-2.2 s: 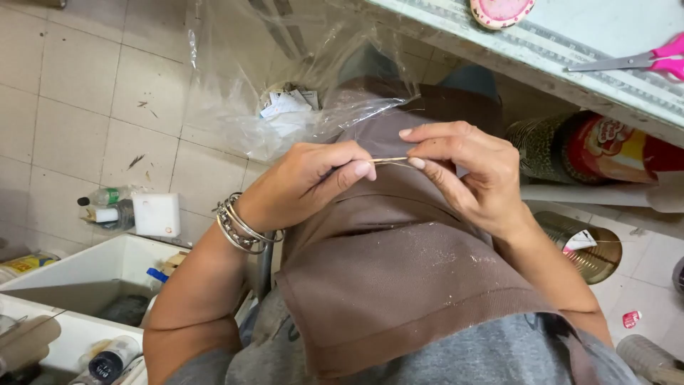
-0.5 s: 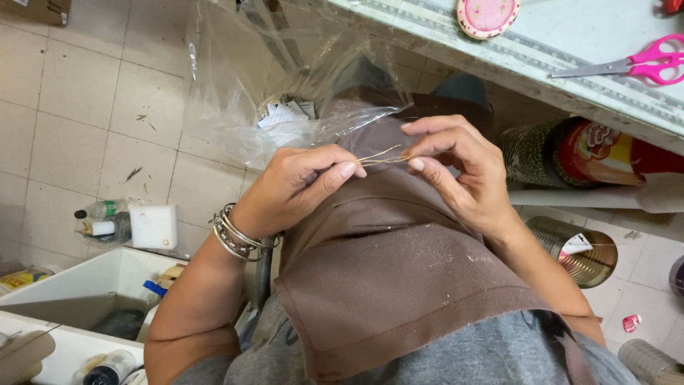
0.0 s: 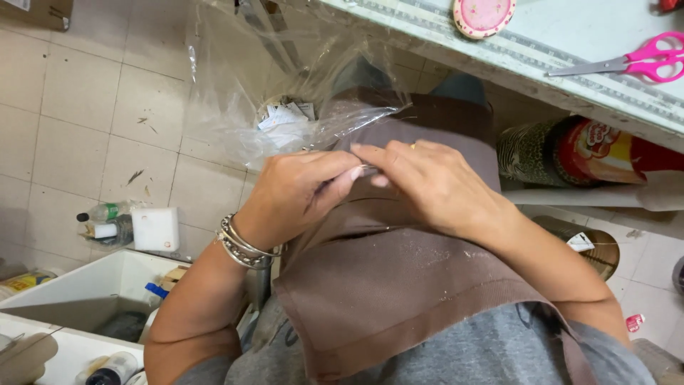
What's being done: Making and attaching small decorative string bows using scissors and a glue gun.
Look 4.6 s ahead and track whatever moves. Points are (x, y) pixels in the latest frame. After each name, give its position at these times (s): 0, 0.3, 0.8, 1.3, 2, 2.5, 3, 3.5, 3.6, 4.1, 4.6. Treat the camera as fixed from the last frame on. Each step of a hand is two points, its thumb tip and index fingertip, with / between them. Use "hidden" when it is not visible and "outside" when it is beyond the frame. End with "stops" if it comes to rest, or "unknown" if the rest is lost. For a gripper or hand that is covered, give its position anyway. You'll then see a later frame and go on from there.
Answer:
tan raffia string: (367, 169) (371, 165) (379, 165) (378, 171) (378, 168) (379, 169) (374, 181) (376, 152) (377, 145) (386, 147) (392, 148)
left hand: (352, 171)/(353, 179) (357, 171)/(373, 162) (362, 165)/(364, 169) (370, 170)/(367, 173) (365, 168)/(360, 175) (363, 172)/(365, 177) (367, 174)/(366, 180) (366, 184)/(389, 135) (375, 182)/(389, 128) (386, 185)/(379, 145) (373, 188)/(391, 177)
right hand: (374, 180)/(359, 150) (393, 159)/(381, 163) (413, 156)/(399, 155) (383, 205)/(404, 149) (394, 183)/(402, 162) (397, 165)/(399, 162) (384, 179)/(362, 144) (409, 147)/(397, 136) (400, 156)/(387, 150) (392, 158)/(389, 161) (394, 156)/(393, 158)

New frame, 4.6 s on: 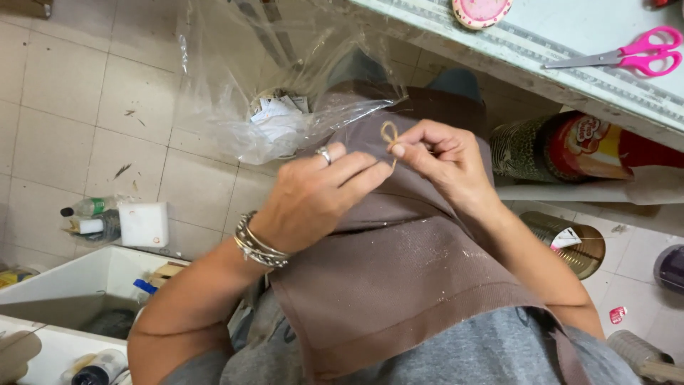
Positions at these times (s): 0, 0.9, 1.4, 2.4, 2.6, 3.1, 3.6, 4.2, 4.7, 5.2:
tan raffia string: (391, 137) (396, 145) (396, 147) (401, 141) (396, 136) (396, 139) (397, 151) (395, 147) (400, 155) (405, 146)
left hand: (372, 176)/(390, 166) (395, 164)/(394, 160) (396, 154)/(395, 141) (401, 163)/(397, 150) (405, 148)/(402, 150) (396, 147)/(396, 153) (402, 157)/(401, 162) (397, 153)/(397, 160) (400, 156)/(401, 157) (405, 150)/(399, 130)
right hand: (393, 146)/(391, 148) (400, 150)/(401, 147) (404, 148)/(406, 149) (405, 145)/(405, 140) (404, 146)/(400, 140) (411, 148)/(404, 148) (409, 154)/(404, 163) (411, 154)/(412, 141) (405, 153)/(407, 158) (416, 150)/(415, 158)

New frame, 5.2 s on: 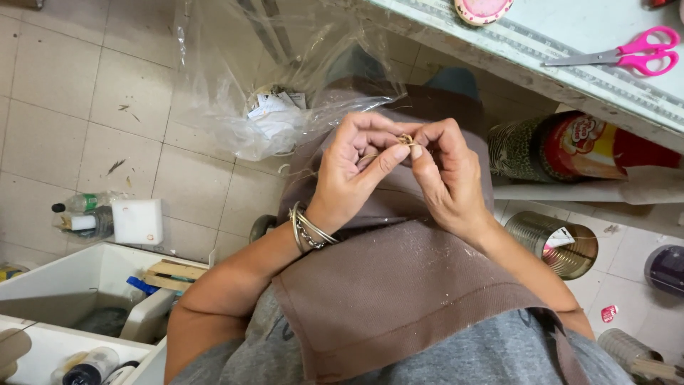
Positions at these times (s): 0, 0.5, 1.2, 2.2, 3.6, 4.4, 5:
tan raffia string: (406, 140) (408, 137) (409, 141) (416, 148) (407, 140) (408, 128) (430, 164)
left hand: (406, 144)/(401, 124) (406, 143)/(413, 136) (397, 135)/(406, 125) (424, 170)/(414, 124) (406, 148)/(406, 147) (329, 140)/(327, 141) (405, 188)/(427, 180)
right hand: (416, 145)/(416, 153) (420, 135)/(414, 141) (424, 138)/(414, 137) (447, 144)/(438, 142) (412, 156)/(408, 160) (509, 113)/(497, 116) (450, 144)/(444, 139)

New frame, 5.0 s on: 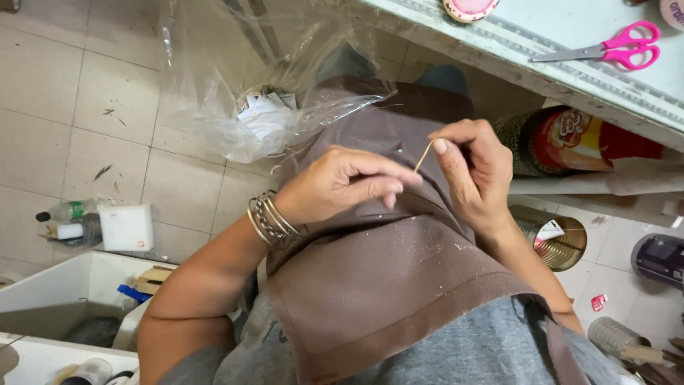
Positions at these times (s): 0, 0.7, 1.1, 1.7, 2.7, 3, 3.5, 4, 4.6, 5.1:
tan raffia string: (421, 160) (397, 154) (391, 161) (396, 152) (408, 146) (414, 141) (408, 145) (409, 146) (412, 143) (411, 140)
left hand: (398, 185)/(419, 176) (401, 174)/(406, 144) (401, 183)/(384, 160) (390, 169)/(392, 166) (414, 161)/(412, 132) (412, 147)/(410, 149) (406, 141)/(405, 145) (403, 142)/(405, 150) stops
right hand: (441, 140)/(434, 135) (397, 158)/(401, 162) (396, 155)/(397, 160) (394, 156)/(398, 160) (416, 144)/(419, 151) (419, 140)/(424, 147) (418, 143)/(414, 142) (418, 143)/(412, 142) (416, 143)/(421, 139) (411, 150)/(413, 144)

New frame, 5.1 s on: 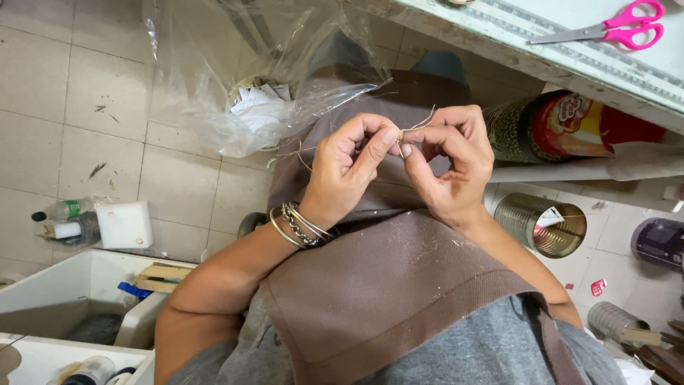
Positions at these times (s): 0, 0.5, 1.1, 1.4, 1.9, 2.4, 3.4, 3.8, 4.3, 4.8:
tan raffia string: (403, 132) (410, 126) (412, 137) (415, 140) (406, 149) (418, 146) (418, 144) (414, 141) (412, 134) (412, 134)
left hand: (390, 131)/(398, 139) (398, 133)/(400, 137) (402, 136)/(409, 135) (403, 136)/(413, 137) (401, 136)/(405, 145) (399, 143)/(399, 155) (425, 149)/(428, 146) (406, 145)/(409, 147) (406, 141)/(407, 142) (404, 136)/(412, 131)
right hand: (403, 141)/(406, 136) (406, 132)/(411, 128) (409, 140)/(415, 143) (420, 145)/(410, 148) (416, 165)/(426, 143) (457, 138)/(449, 138) (443, 140)/(437, 136) (424, 153)/(412, 165) (428, 148)/(424, 124) (422, 140)/(419, 136)

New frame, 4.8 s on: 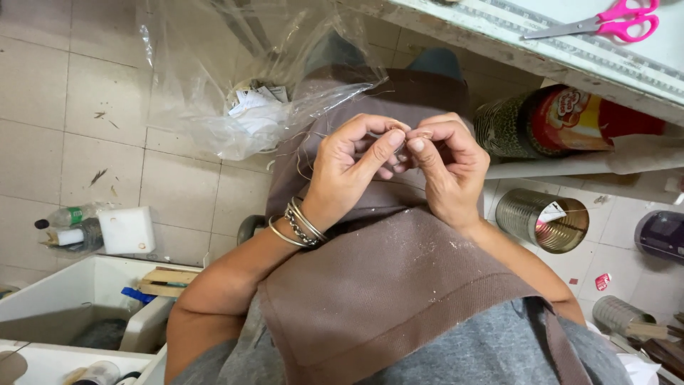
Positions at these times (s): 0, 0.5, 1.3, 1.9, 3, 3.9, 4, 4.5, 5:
left hand: (398, 135)/(406, 130) (397, 134)/(405, 133) (391, 136)/(400, 129) (378, 129)/(387, 123) (381, 131)/(391, 126) (383, 132)/(394, 129) (389, 132)/(398, 130) (407, 149)/(404, 132) (399, 142)/(403, 144)
right hand: (416, 139)/(413, 134) (435, 139)/(428, 140) (413, 144)/(407, 143) (442, 154)/(430, 143) (448, 159)/(445, 141) (444, 156)/(434, 144) (436, 154)/(434, 124) (424, 147)/(419, 141) (436, 144)/(416, 141)

